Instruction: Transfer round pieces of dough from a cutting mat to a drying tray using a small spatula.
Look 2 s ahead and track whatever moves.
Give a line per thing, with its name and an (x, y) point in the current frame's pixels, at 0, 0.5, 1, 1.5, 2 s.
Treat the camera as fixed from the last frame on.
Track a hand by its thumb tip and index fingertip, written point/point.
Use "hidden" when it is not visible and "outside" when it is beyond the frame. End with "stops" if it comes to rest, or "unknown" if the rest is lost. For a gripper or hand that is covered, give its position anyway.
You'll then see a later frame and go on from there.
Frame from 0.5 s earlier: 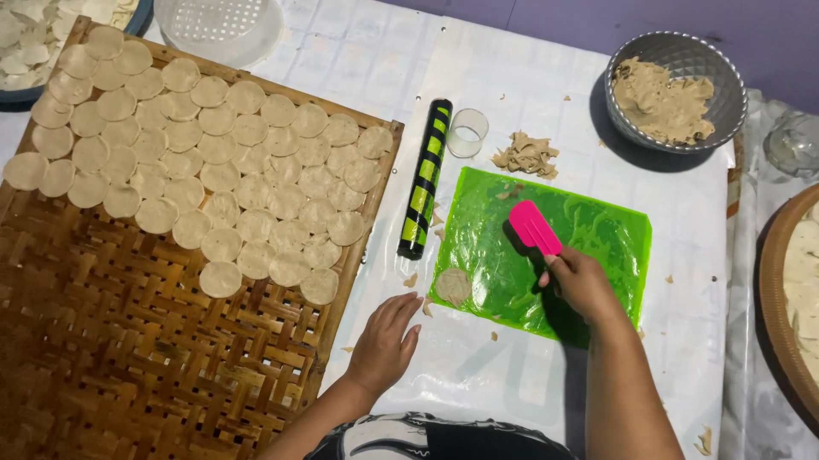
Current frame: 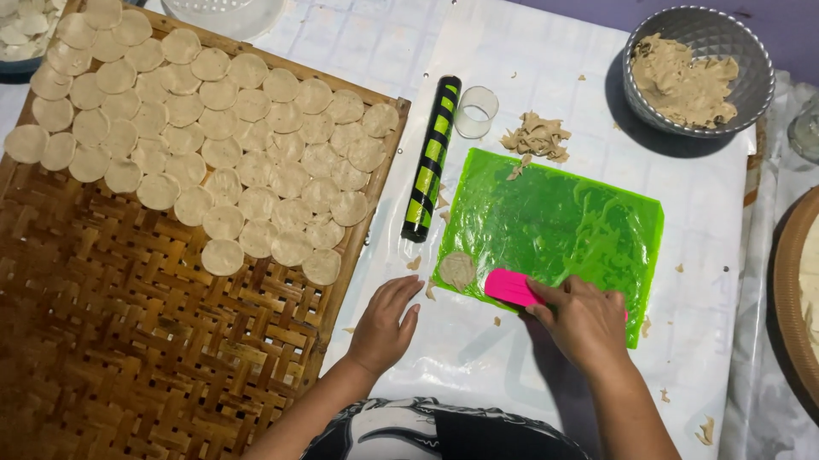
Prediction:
small pink spatula: (522, 290) (486, 274) (461, 279) (459, 281) (476, 279)
round piece of dough: (457, 268) (457, 270) (429, 278) (285, 264) (210, 233)
left hand: (417, 307)/(420, 282) (412, 305)/(418, 283) (401, 265)/(417, 268) (297, 261)/(299, 254) (190, 236)/(193, 231)
right hand: (528, 309)/(531, 281) (505, 298)/(506, 271) (484, 307)/(476, 276) (479, 305)/(475, 277) (495, 303)/(495, 272)

